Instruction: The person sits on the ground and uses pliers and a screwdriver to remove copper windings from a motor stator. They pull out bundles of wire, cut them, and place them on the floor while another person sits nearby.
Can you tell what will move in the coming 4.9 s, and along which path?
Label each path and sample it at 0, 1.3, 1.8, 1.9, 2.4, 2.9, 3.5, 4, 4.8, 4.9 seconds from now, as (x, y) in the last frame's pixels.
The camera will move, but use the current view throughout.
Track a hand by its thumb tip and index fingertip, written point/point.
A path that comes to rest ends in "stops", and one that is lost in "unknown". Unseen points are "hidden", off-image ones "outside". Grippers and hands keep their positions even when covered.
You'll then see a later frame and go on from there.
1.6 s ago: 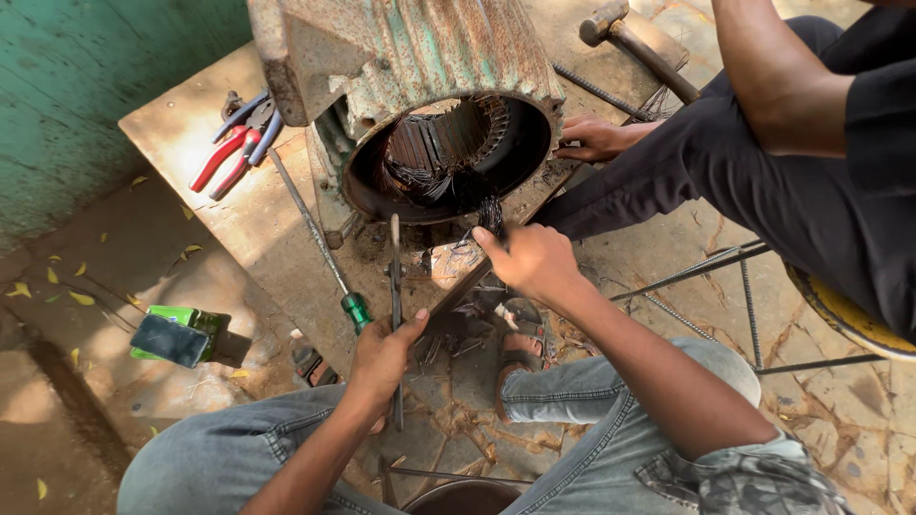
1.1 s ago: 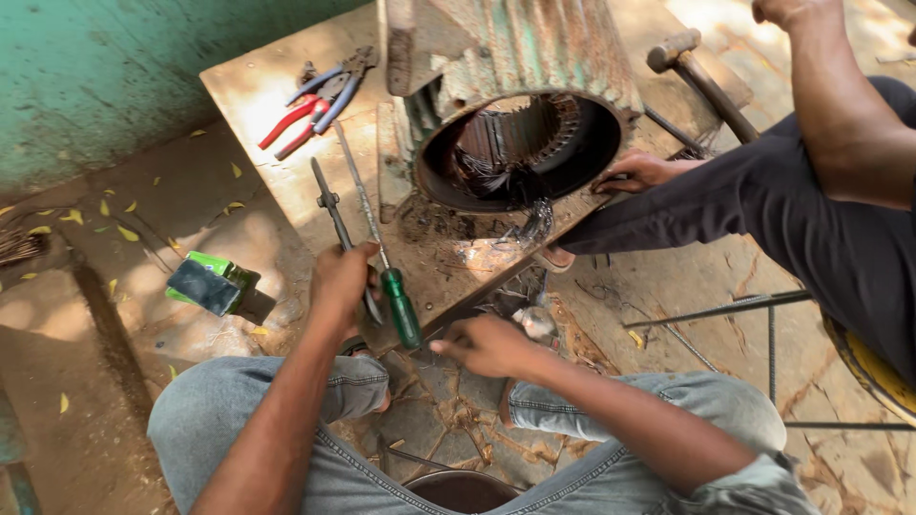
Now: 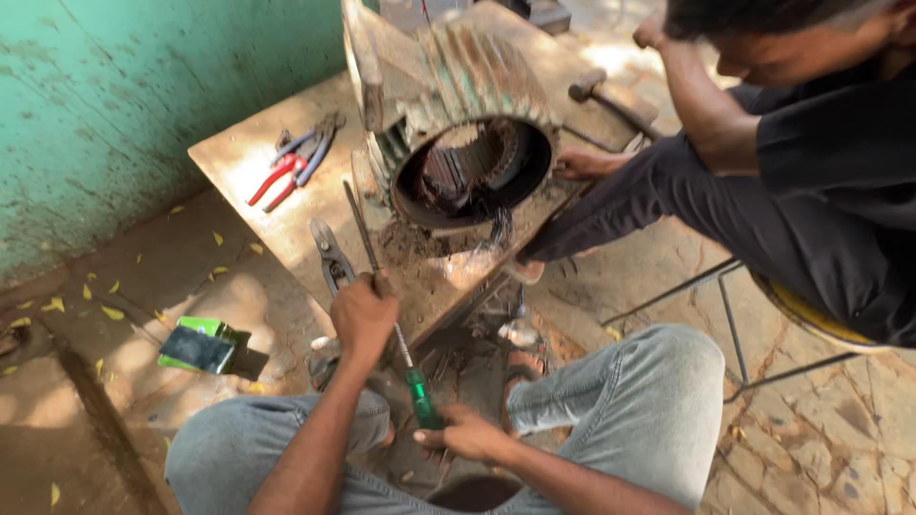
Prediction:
long green-handled screwdriver: (396, 329) (458, 332) (445, 333) (443, 333) (442, 331) (437, 336) (441, 332) (438, 333) (446, 325) (446, 326)
left hand: (380, 271)/(376, 289) (448, 286)/(437, 302) (450, 284)/(439, 298) (452, 285)/(440, 298) (455, 296)/(442, 296) (452, 297)/(440, 298) (451, 299)/(444, 296) (450, 300)/(443, 295) (458, 307)/(451, 300) (460, 306)/(450, 302)
right hand: (416, 437)/(421, 434) (458, 359)/(453, 378) (447, 360)/(434, 383) (445, 361)/(431, 388) (445, 360)/(423, 389) (427, 373)/(420, 391) (422, 380)/(418, 394) (420, 380)/(418, 396) (433, 374)/(429, 382) (432, 375)/(427, 384)

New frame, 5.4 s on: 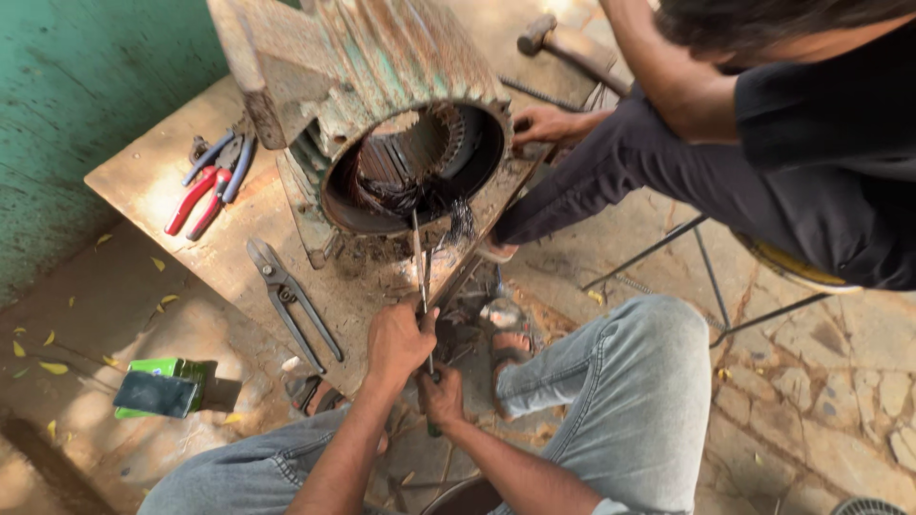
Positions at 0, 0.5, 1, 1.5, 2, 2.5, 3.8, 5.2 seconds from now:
long green-handled screwdriver: (425, 318) (426, 327) (441, 324) (438, 326) (443, 306) (443, 304) (416, 337) (438, 379)
left hand: (435, 313)/(421, 312) (433, 311)/(419, 310) (442, 312)/(435, 311) (437, 308)/(431, 310) (437, 309)/(430, 305) (434, 305)/(426, 303) (413, 294)/(406, 285) (421, 295)/(425, 318)
right hand: (420, 374)/(416, 384) (420, 381)/(417, 387) (432, 383)/(430, 396) (436, 386)/(432, 393) (447, 363)/(453, 366) (447, 350)/(453, 346) (410, 389)/(412, 396) (440, 438)/(442, 455)

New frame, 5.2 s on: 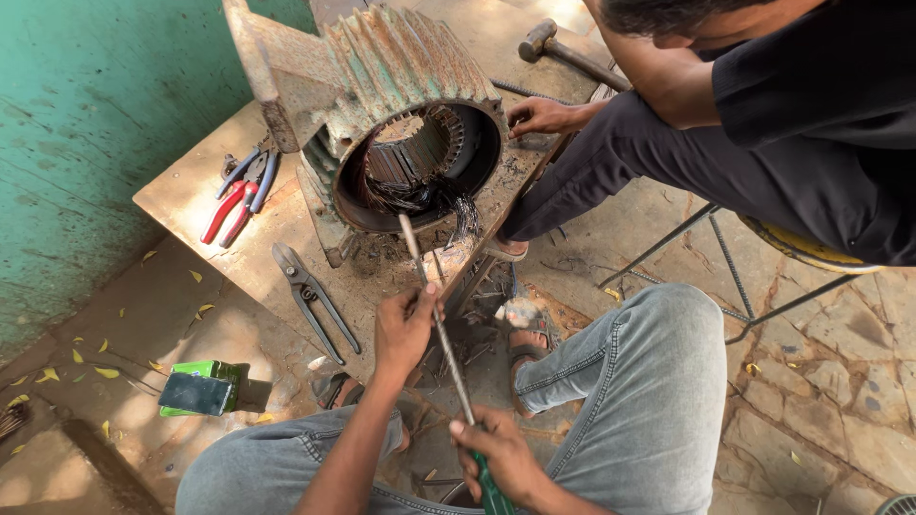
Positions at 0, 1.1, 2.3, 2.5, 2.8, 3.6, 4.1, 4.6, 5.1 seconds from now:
long green-handled screwdriver: (452, 365) (456, 339) (451, 336) (460, 337) (469, 340) (444, 333) (461, 322) (518, 180) (467, 348)
left hand: (434, 284)/(439, 308) (428, 261)/(440, 262) (428, 269)/(427, 282) (432, 269)/(428, 283) (434, 266)/(430, 280) (437, 278)/(432, 286) (426, 256)/(446, 267) (423, 257)/(446, 270) (420, 269)/(445, 283)
right hand: (455, 419)/(458, 436) (461, 376)/(443, 359) (465, 410)/(456, 379) (479, 406)/(460, 378) (502, 393)/(466, 379) (451, 397)/(442, 406) (481, 334)/(458, 361) (574, 156)/(547, 172) (488, 416)/(473, 393)

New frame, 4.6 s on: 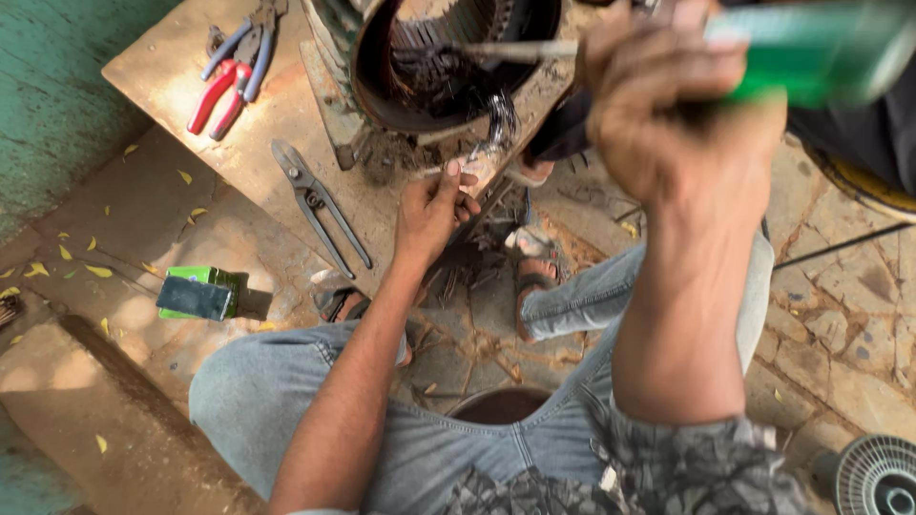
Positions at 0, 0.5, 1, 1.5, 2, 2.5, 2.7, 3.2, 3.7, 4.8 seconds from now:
metal tin snips: (315, 202) (315, 202) (315, 202) (315, 202) (315, 202) (315, 202) (315, 202) (315, 202) (322, 217) (385, 253)
long green-handled screwdriver: (601, 50) (503, 259) (477, 256) (438, 255) (423, 265) (425, 287) (425, 267) (572, 93) (469, 295) (388, 206)
left hand: (452, 167)/(473, 185) (451, 177)/(473, 197) (450, 174)/(451, 191) (430, 171)/(432, 191) (423, 150)/(427, 177) (424, 139)/(434, 156) (423, 135)/(435, 153) (352, 138)/(388, 155) (343, 232)/(322, 245) (388, 248)/(367, 247)
right hand: (677, 18)/(645, 36) (525, 329)/(505, 308) (500, 352)/(483, 329) (439, 360)/(437, 348) (420, 366)/(415, 350) (412, 369)/(407, 350) (415, 353)/(413, 334) (608, 46)/(574, 70) (488, 381)/(479, 363) (430, 295)/(432, 294)

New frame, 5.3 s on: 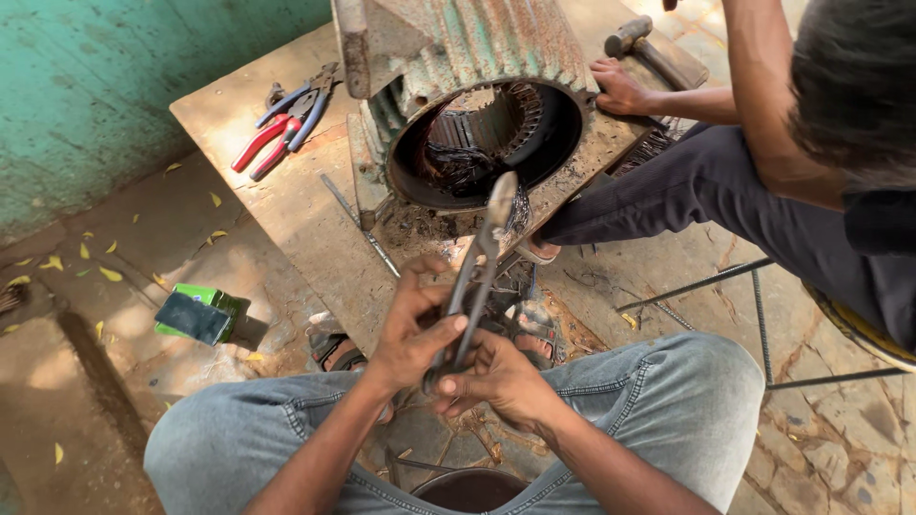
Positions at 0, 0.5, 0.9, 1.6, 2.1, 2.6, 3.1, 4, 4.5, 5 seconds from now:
metal tin snips: (475, 275) (457, 269) (455, 261) (455, 240) (456, 229) (464, 222) (467, 211) (469, 204) (473, 205) (435, 251)
left hand: (461, 321)/(448, 276) (487, 309)/(464, 297) (489, 304)/(449, 294) (489, 252)/(489, 257) (474, 221)/(490, 232) (490, 219)/(474, 243) (488, 227)/(487, 232) (501, 205)/(485, 226) (511, 220)/(486, 234) (463, 244)/(449, 256)
right hand: (443, 384)/(446, 359) (455, 366)/(481, 348) (462, 368)/(503, 368) (458, 342)/(472, 337) (450, 309)/(456, 304) (466, 286)/(469, 284) (477, 277)/(484, 272) (475, 264)/(466, 271) (488, 259)/(478, 266) (481, 213)/(485, 200)

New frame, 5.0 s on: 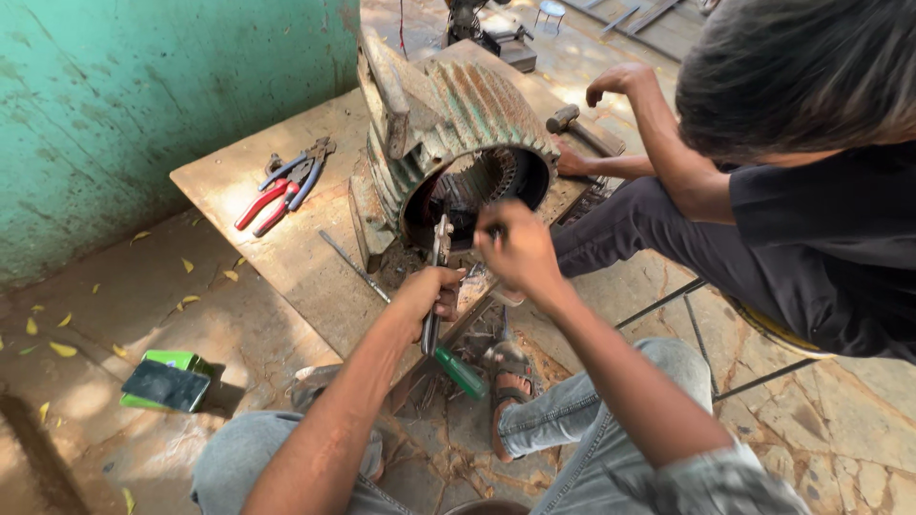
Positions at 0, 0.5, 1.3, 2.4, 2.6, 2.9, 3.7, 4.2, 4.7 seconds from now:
metal tin snips: (435, 282) (408, 288) (408, 296) (410, 307) (432, 315) (442, 305) (471, 279) (470, 272) (459, 273)
left hand: (461, 273)/(450, 284) (433, 295)/(421, 302) (434, 302)/(423, 312) (438, 322)/(427, 332) (451, 317)/(453, 334) (469, 307)/(475, 308) (500, 285)/(482, 298) (493, 282)/(482, 288) (484, 294)/(461, 286)
right hand: (477, 246)/(478, 236) (464, 218)/(474, 206) (489, 274)/(485, 249) (462, 232)/(463, 222) (469, 236)/(471, 222) (485, 375)/(484, 362) (477, 353)/(492, 330) (482, 342)/(510, 335) (468, 334)/(483, 337)

